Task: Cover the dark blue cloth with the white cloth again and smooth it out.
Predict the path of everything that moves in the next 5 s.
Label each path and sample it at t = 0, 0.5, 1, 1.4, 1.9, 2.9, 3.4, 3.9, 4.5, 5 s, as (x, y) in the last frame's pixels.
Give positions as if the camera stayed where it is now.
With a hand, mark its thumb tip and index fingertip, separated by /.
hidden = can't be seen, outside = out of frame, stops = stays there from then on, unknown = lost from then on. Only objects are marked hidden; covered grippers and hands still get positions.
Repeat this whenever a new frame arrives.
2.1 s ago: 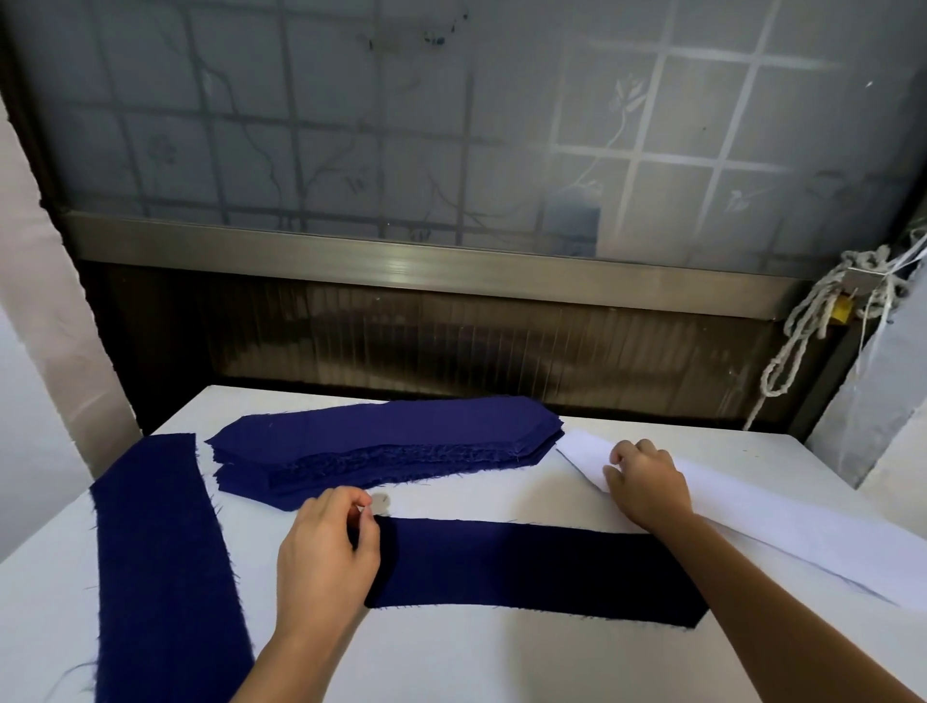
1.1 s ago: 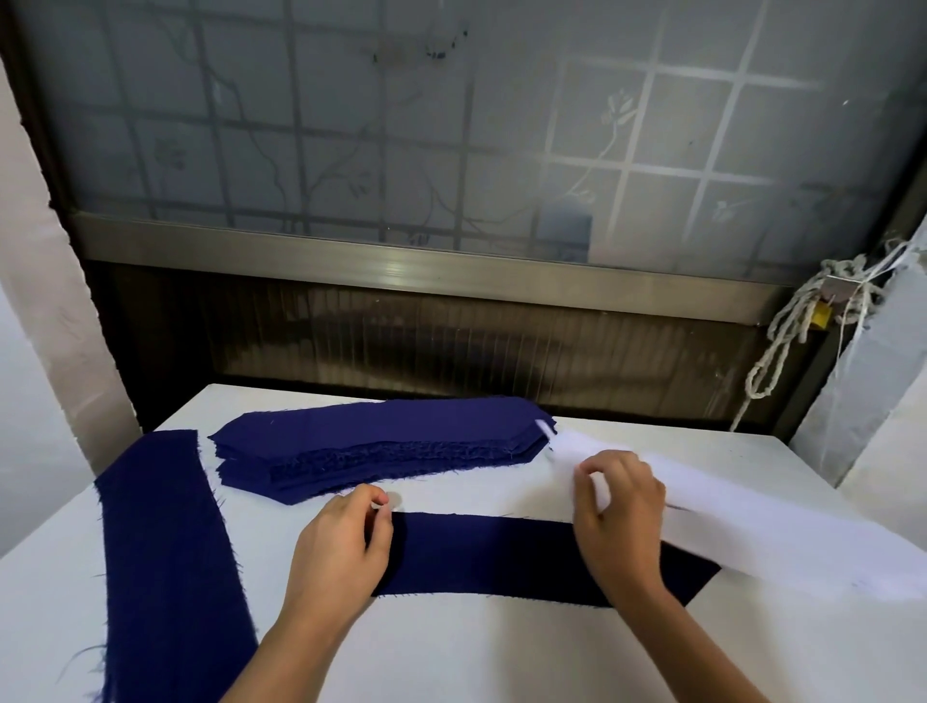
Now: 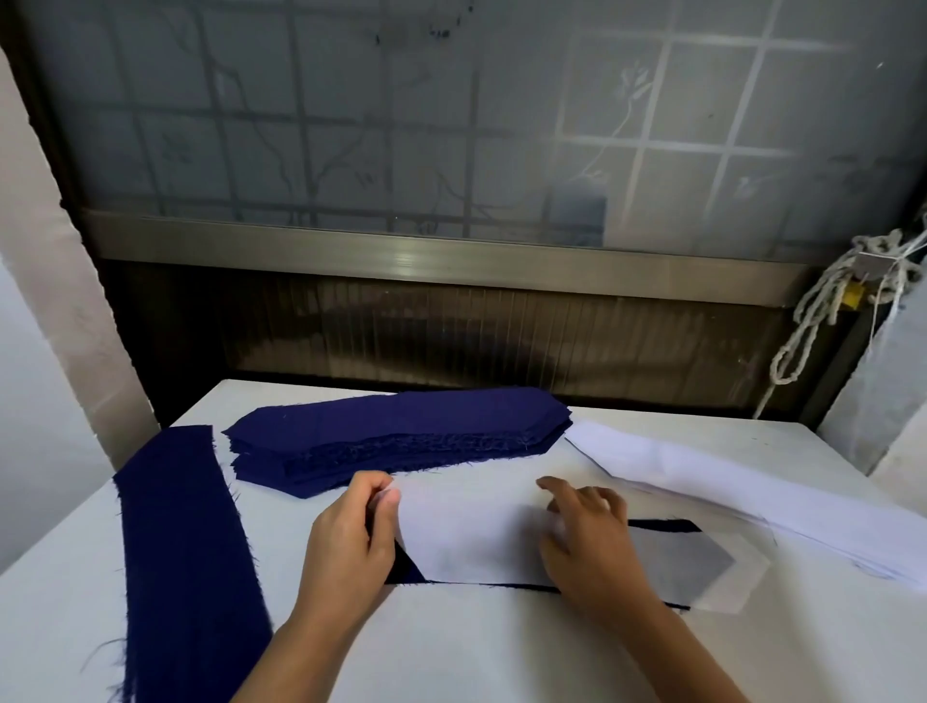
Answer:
thin white cloth strip: (558, 539) (548, 547) (539, 549) (534, 544) stops
left hand: (391, 492)/(397, 497) (372, 502)/(371, 502) (346, 507)/(341, 489) (350, 506)/(347, 487) (343, 509)/(341, 491) (344, 509)/(339, 495) (338, 513)/(336, 494) (347, 527)/(349, 498) (366, 505)/(365, 501) (366, 504)/(370, 504)
right hand: (553, 530)/(537, 473) (667, 562)/(654, 518) (682, 556)/(680, 507) (695, 539)/(712, 493) (698, 539)/(704, 505) (715, 545)/(716, 514) (719, 547)/(717, 515) (667, 488)/(666, 471) (639, 463)/(637, 463) (632, 464)/(633, 460)

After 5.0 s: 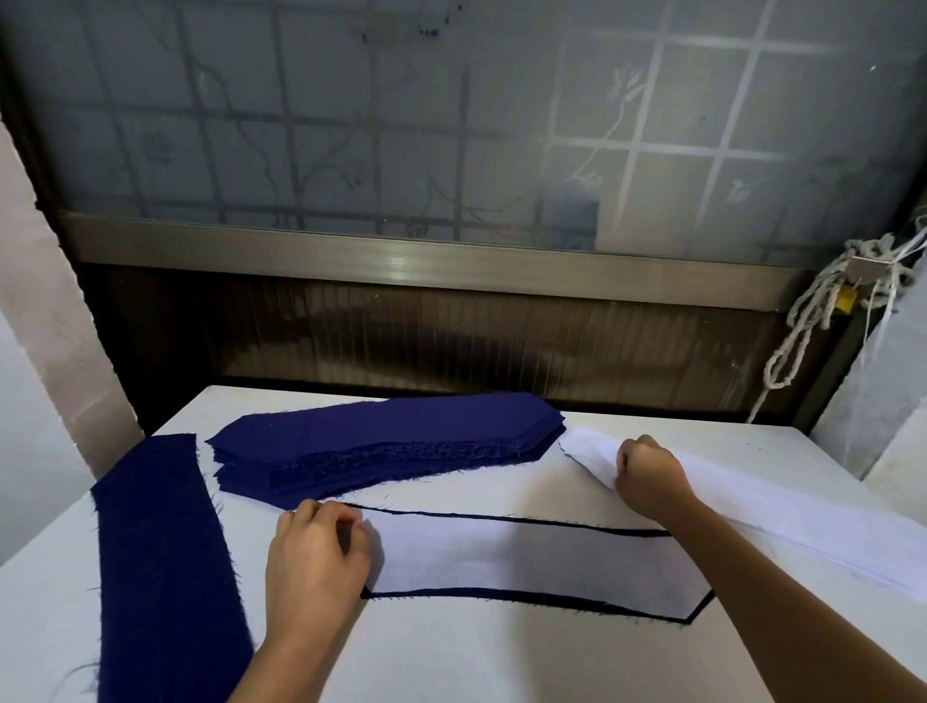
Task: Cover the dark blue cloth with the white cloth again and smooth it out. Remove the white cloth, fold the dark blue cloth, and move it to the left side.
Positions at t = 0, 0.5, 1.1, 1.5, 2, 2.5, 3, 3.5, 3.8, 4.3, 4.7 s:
thin white cloth strip: (760, 502) (768, 502) (734, 517) (579, 573) (562, 566) (538, 565) (540, 573) (539, 575) (549, 582) stops
left hand: (353, 517)/(357, 516) (354, 517)/(358, 518) (381, 508)/(387, 532) (407, 526)/(402, 548) (384, 517)/(385, 518) (348, 505)/(348, 513) (333, 511)/(337, 515) (334, 515)/(338, 522) (322, 543)/(325, 500) (268, 441)/(254, 441) (289, 457)/(288, 460)
right hand: (625, 471)/(626, 467) (651, 459)/(650, 469) (580, 490)/(572, 496) (459, 601)/(451, 582) (505, 556)/(490, 504) (684, 584)/(670, 549) (703, 569)/(698, 532) (708, 574)/(703, 538) (710, 585)/(706, 548) (700, 577)/(704, 556) (698, 577)/(702, 563)

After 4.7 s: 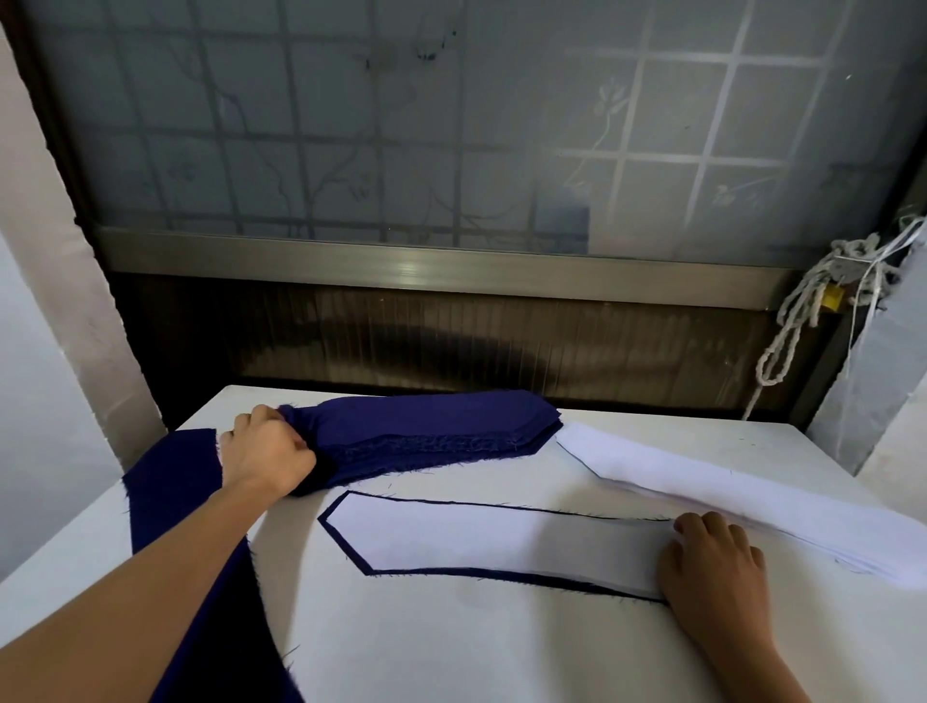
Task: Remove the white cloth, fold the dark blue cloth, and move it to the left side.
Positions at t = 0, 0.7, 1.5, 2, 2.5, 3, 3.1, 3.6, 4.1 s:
dark blue cloth strip: (408, 416) (416, 416) (449, 445) (475, 508) (510, 536) stops
left hand: (300, 449)/(299, 451) (288, 412)/(277, 408) (406, 512)/(408, 508) (335, 472)/(328, 479) (348, 484)/(339, 494) (342, 501)/(336, 497) (341, 500)/(334, 497) (353, 509)/(308, 512) (346, 508)/(324, 494)
right hand: (683, 561)/(687, 548) (682, 560)/(686, 543) (444, 537)/(431, 499) (625, 526)/(607, 511) (683, 530)/(693, 505) (675, 535)/(677, 518) (673, 536)/(678, 521) (683, 535)/(730, 558) (672, 538)/(687, 514)

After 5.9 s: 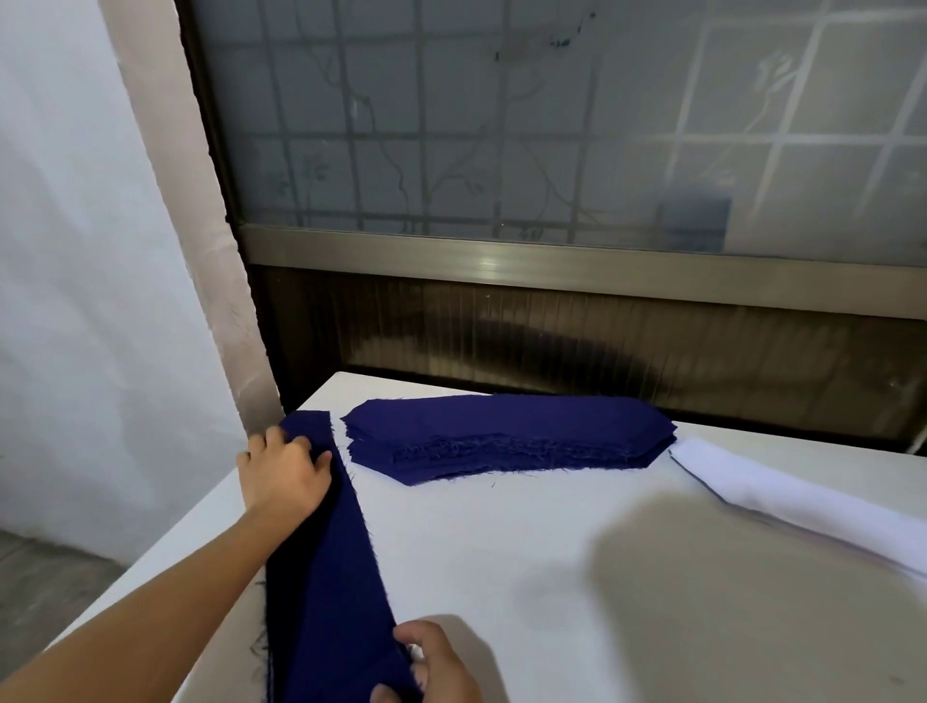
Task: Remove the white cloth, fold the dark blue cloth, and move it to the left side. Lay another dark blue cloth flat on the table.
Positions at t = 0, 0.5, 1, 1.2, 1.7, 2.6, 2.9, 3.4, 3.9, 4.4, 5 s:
dark blue cloth strip: (327, 580) (339, 522) stops
stack of dark blue cloths: (504, 435) (504, 435) (504, 435) (504, 435) (506, 431) (531, 440) stops
stack of white cloths: (840, 515) (840, 515) (840, 515) (840, 515) (840, 515) (926, 561) (913, 549) stops
dark blue cloth strip: hidden hidden hidden hidden hidden hidden (529, 424) (525, 426) (533, 425) (535, 424) (566, 447)
left hand: (327, 454)/(308, 456) (377, 492)/(333, 467) (414, 500)/(382, 453) (455, 477)/(425, 414) (433, 449)/(454, 413) (472, 468)/(483, 438) (491, 459)/(475, 435) (442, 432)/(430, 440) (477, 455)/(475, 475) (473, 442)/(464, 435) (546, 503)/(554, 515)

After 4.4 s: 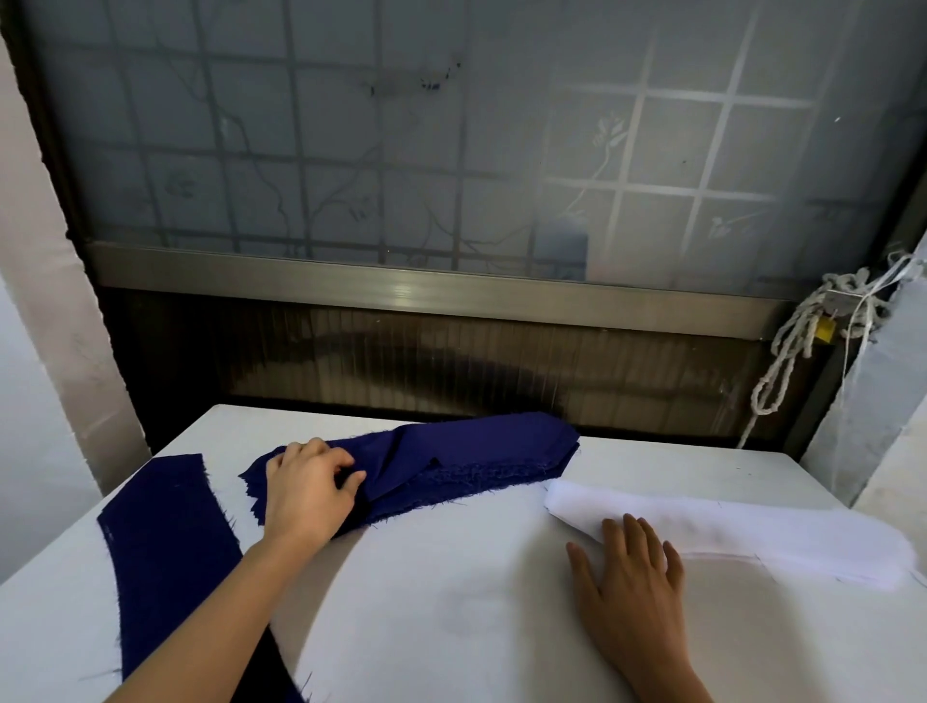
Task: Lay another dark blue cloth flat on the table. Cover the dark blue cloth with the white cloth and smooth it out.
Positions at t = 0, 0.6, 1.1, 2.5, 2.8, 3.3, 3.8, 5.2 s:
dark blue cloth strip: (423, 448) (451, 471) (447, 477) (476, 553) (514, 558) (545, 598) (540, 602) (541, 638)
left hand: (359, 472)/(350, 465) (427, 528)/(434, 539) (442, 556)/(417, 577) (357, 515)/(370, 520) (356, 505)/(374, 492) (364, 525)/(356, 509) (392, 535)/(390, 524) (391, 538)/(391, 543)
right hand: (577, 548)/(606, 537) (582, 553)/(609, 551) (557, 562)/(576, 540) (590, 580)/(579, 547) (682, 572)/(709, 530) (763, 616)/(760, 564) (680, 613)/(685, 613) (650, 483)/(646, 486)

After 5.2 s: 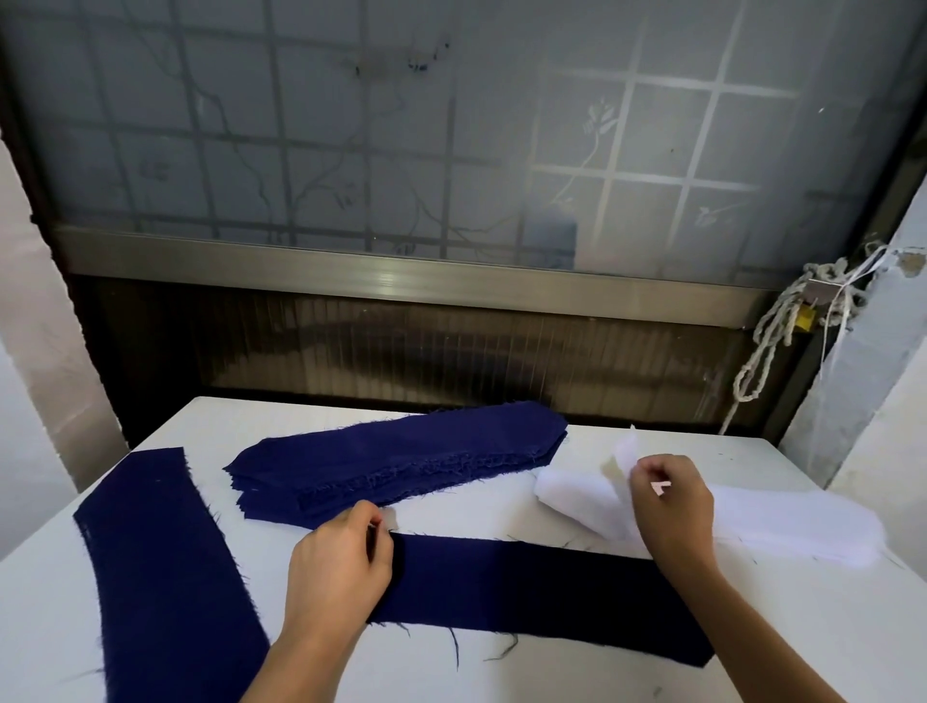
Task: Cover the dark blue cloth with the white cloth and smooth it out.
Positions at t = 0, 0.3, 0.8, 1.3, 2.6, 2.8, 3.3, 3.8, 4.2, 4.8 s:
thin white cloth strip: (724, 509) (704, 514) (575, 561) (533, 573) (543, 593) stops
thin white cloth strip: hidden hidden hidden hidden hidden (708, 510) (708, 510) (707, 511) (721, 508) (584, 558)
left hand: (381, 529)/(381, 534) (396, 514)/(403, 544) (422, 551)/(431, 562) (373, 515)/(379, 532) (366, 526)/(356, 537) (355, 540)/(349, 519) (368, 525)/(363, 524) (369, 521)/(365, 528) (376, 528)/(375, 529) (401, 522)/(399, 576)
right hand: (638, 470)/(634, 473) (539, 518)/(537, 520) (457, 575)/(448, 539) (573, 597)/(554, 549) (715, 596)/(717, 564) (719, 606)/(719, 567) (583, 492)/(581, 492) (606, 490)/(599, 500) (623, 482)/(618, 485) (446, 560)/(444, 568)

